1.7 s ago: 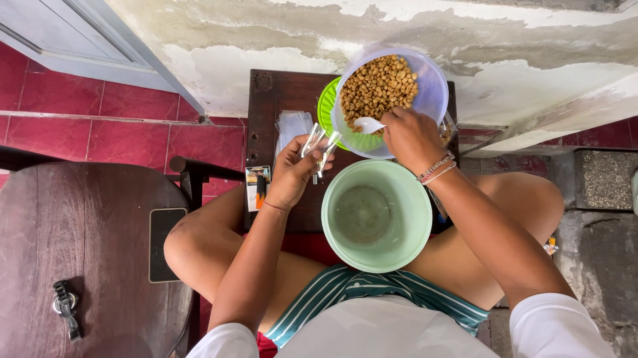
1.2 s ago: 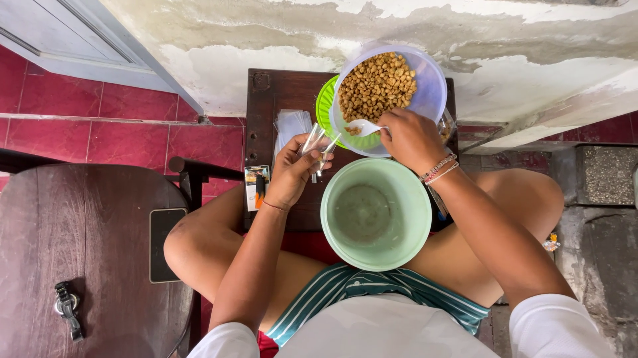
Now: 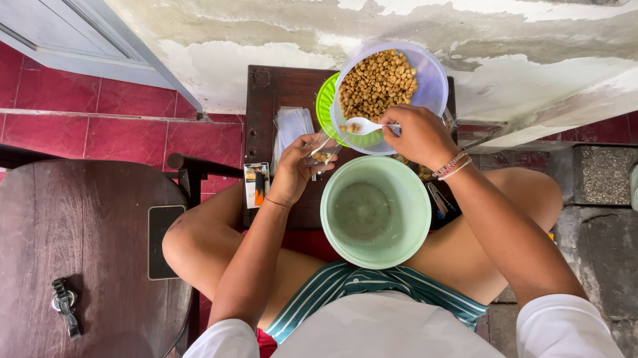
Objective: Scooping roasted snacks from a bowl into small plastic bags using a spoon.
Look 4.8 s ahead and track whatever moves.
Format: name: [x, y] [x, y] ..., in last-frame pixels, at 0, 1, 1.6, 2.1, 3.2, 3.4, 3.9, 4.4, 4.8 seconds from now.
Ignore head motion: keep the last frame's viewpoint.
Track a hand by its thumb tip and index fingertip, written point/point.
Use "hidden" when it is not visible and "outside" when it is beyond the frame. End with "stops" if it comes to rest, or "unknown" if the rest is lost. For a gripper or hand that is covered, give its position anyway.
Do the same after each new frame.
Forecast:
white plastic spoon: [370, 126] [362, 123] [356, 125] [350, 128] [379, 127] [376, 123] [376, 131] [376, 130] [368, 120]
right hand: [385, 128]/[385, 126] [382, 125]/[379, 122] [376, 128]/[373, 123] [370, 130]/[366, 125] [399, 125]/[391, 129] [393, 123]/[385, 124] [391, 130]/[390, 132] [389, 130]/[390, 132] [386, 121]/[387, 119]

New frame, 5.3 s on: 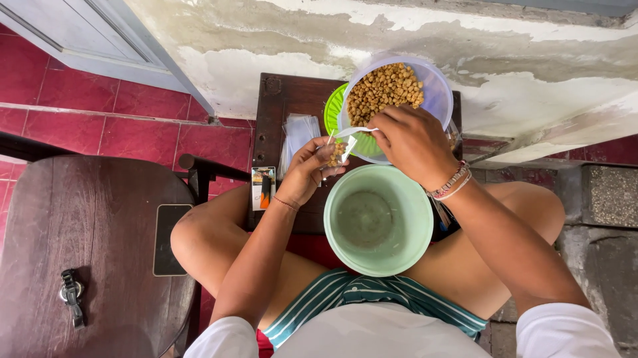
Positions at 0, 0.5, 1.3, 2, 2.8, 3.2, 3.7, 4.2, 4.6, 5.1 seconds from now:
white plastic spoon: [357, 130] [366, 121] [512, 161] [493, 141] [469, 138] [484, 120] [482, 122] [481, 123] [466, 124] [396, 144]
small clear plastic bag: [338, 150] [347, 144] [460, 165] [448, 145] [448, 145] [448, 145] [448, 145] [448, 145] [448, 145] hidden
left hand: [329, 153]/[335, 141] [346, 156]/[346, 137] [293, 146]/[293, 135] [306, 157]/[304, 148] [308, 151]/[304, 150] [298, 140]/[298, 138] [304, 137]/[299, 126] [307, 129]/[298, 124] [301, 129]/[293, 124] [291, 132]/[290, 130]
right hand: [381, 131]/[376, 126] [362, 146]/[364, 141] [486, 165]/[498, 150] [496, 153]/[494, 149] [468, 151]/[470, 135] [479, 134]/[488, 124] [479, 136]/[478, 132] [477, 135]/[477, 132] [483, 140]/[484, 128] [413, 142]/[411, 142]

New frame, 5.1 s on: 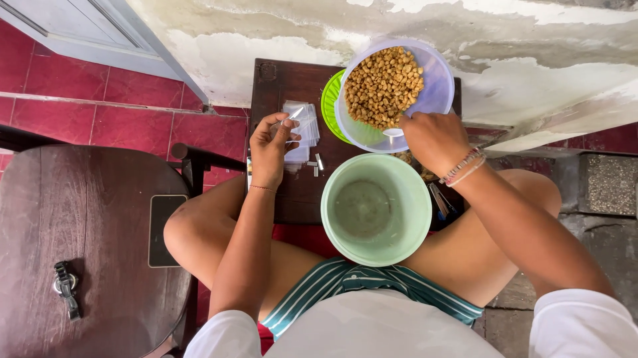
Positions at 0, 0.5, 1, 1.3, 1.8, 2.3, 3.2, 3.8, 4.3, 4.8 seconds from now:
white plastic spoon: [396, 132] [391, 127] [391, 124] [391, 125] [392, 117] [397, 132] [389, 123] [383, 124] [385, 124] [404, 131]
small clear plastic bag: [294, 117] [299, 118] [297, 122] [294, 127] [299, 120] [297, 127] [293, 126] [297, 130] [297, 130] [303, 126]
left hand: [288, 119]/[286, 117] [288, 120]/[287, 115] [295, 124]/[293, 116] [299, 126]/[294, 117] [300, 127]/[296, 118] [297, 122]/[298, 118] [297, 122]/[296, 117] [307, 130]/[300, 116] [306, 129]/[302, 120] [305, 124]/[304, 119]
right hand: [413, 130]/[411, 130] [406, 114]/[406, 124] [409, 122]/[400, 120] [409, 121]/[395, 122] [413, 118]/[404, 116] [420, 127]/[416, 132] [407, 121]/[396, 122] [404, 125]/[397, 125] [404, 125]/[398, 124] [425, 128]/[415, 127]

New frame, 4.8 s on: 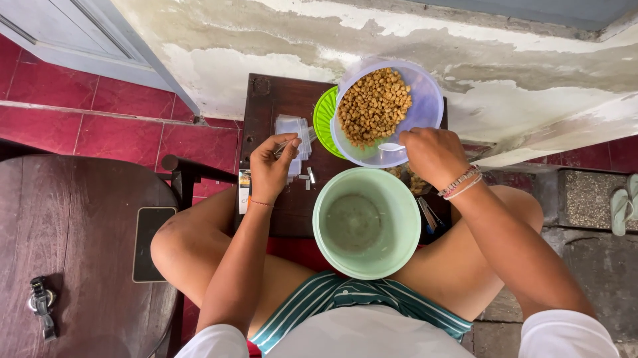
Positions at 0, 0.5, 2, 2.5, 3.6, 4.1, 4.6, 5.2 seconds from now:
white plastic spoon: [394, 147] [379, 142] [365, 137] [376, 133] [363, 129] [354, 132] [346, 139] [371, 109]
small clear plastic bag: [296, 140] [294, 140] [299, 134] [305, 140] [319, 139] [319, 134] [331, 145] [323, 138]
left hand: [299, 139]/[297, 134] [296, 139]/[294, 133] [294, 135]/[295, 129] [309, 138]/[308, 130] [323, 136]/[322, 127] [330, 147]/[313, 114] [327, 145]/[326, 132] [320, 149]/[318, 135]
right hand: [414, 145]/[404, 143] [397, 139]/[386, 139] [381, 138]/[379, 141] [392, 136]/[390, 137] [386, 131]/[382, 130] [378, 133]/[371, 136] [375, 133]/[367, 141] [403, 116]/[386, 115]

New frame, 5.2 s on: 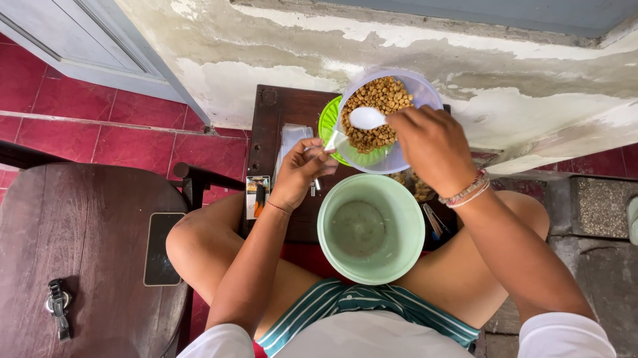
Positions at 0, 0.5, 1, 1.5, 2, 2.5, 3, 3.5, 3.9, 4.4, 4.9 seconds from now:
white plastic spoon: [373, 118] [378, 156] [377, 152] [378, 151] [378, 147] [377, 149] [371, 150] [379, 139] [356, 138] [344, 143] [385, 138]
small clear plastic bag: [328, 146] [318, 148] [314, 150] [313, 149] [313, 148] [313, 150] [313, 151] [320, 155] [324, 158] [329, 161] [319, 154]
left hand: [325, 157]/[323, 143] [313, 155]/[313, 143] [307, 155]/[307, 144] [306, 156]/[306, 144] [305, 156]/[305, 144] [306, 157]/[306, 146] [306, 157]/[307, 146] [317, 167]/[317, 149] [323, 174]/[323, 153] [325, 174]/[326, 152] [319, 163]/[315, 145]
right hand: [405, 125]/[388, 124] [394, 153]/[389, 157] [394, 151]/[387, 152] [395, 150]/[386, 151] [397, 147]/[384, 144] [395, 150]/[386, 147] [388, 151]/[382, 146] [398, 141]/[393, 137] [374, 136]/[369, 134] [370, 143]/[361, 143] [407, 138]/[399, 135]

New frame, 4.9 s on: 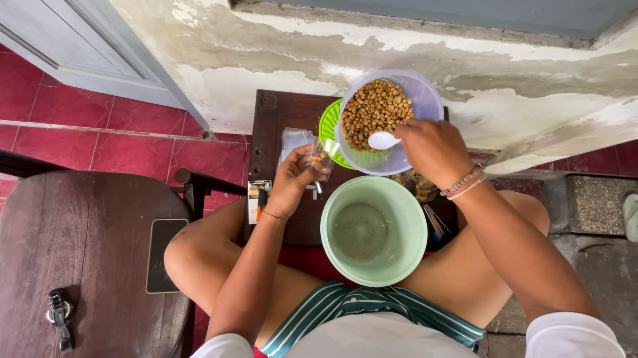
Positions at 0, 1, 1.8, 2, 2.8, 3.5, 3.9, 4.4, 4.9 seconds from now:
white plastic spoon: [387, 140] [383, 153] [382, 152] [382, 153] [380, 147] [378, 140] stops
small clear plastic bag: [321, 157] [301, 153] [312, 156] [310, 156] [311, 151] [321, 149] [319, 149] [323, 153] [327, 174]
left hand: [322, 166]/[317, 148] [305, 151]/[301, 152] [301, 165]/[307, 148] [299, 165]/[306, 146] [316, 157]/[309, 141] [346, 150]/[317, 131] [344, 147]/[318, 132] [347, 148]/[322, 133] [348, 177]/[319, 153]
right hand: [408, 140]/[400, 138] [398, 149]/[395, 155] [400, 149]/[395, 153] [399, 148]/[396, 154] [398, 144]/[388, 146] [392, 143]/[392, 148] [395, 141]/[394, 148] [395, 143]/[390, 144] [395, 146]/[392, 147]

